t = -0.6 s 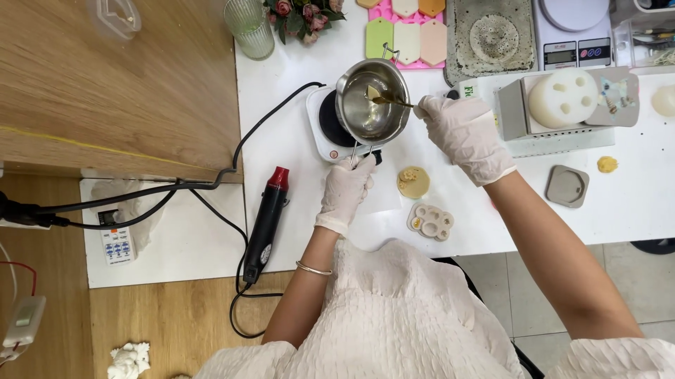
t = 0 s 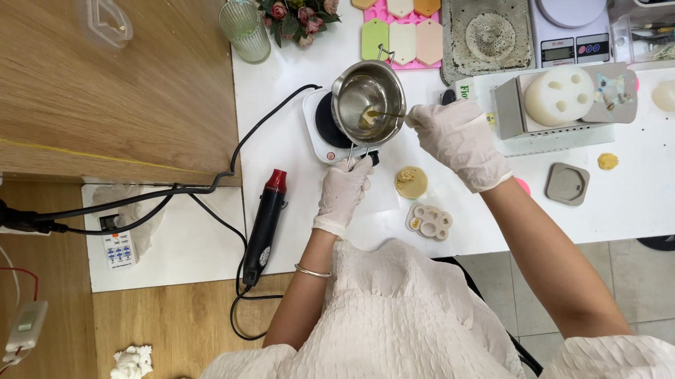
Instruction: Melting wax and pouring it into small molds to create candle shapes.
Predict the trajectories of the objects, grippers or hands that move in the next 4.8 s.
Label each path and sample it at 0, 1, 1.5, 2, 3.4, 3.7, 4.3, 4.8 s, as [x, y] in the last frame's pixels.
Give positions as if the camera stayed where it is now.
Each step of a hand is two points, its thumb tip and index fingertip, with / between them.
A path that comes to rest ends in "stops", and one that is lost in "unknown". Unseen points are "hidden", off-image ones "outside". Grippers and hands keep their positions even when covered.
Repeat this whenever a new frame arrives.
small gold spoon: [391, 115] [389, 118] [395, 105] [392, 108] [398, 129] [433, 143] [474, 223] [459, 222]
left hand: [370, 159]/[370, 173] [369, 159]/[369, 172] [370, 159]/[368, 174] [369, 162]/[368, 173] [372, 159]/[369, 170] [367, 157]/[364, 170] [362, 149]/[364, 161] [359, 153]/[360, 162]
right hand: [419, 121]/[415, 119] [415, 117]/[411, 117] [414, 112]/[416, 110] [408, 112]/[414, 114] [423, 133]/[424, 137] [464, 154]/[465, 156] [498, 238]/[498, 240] [482, 235]/[478, 239]

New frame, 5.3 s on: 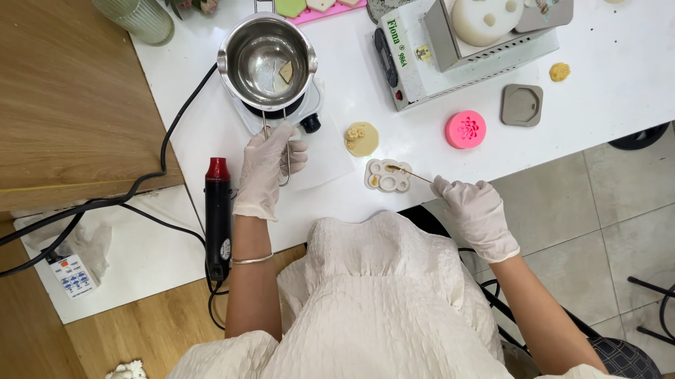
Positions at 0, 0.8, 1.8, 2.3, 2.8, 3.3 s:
steel melting pot: [267, 62] [281, 70] [288, 73] [268, 70] [264, 72] [262, 72]
small gold spoon: [413, 175] [313, 67] [321, 93] [405, 143] [416, 179] [409, 183]
left hand: [286, 124]/[291, 133] [303, 134]/[311, 146] [303, 131]/[308, 146] [296, 124]/[311, 136] [292, 125]/[307, 136] [290, 125]/[305, 136]
right hand: [445, 189]/[443, 185] [344, 66]/[344, 72] [352, 88]/[355, 92] [434, 148]/[434, 152] [442, 186]/[440, 190] [443, 196]/[442, 195]

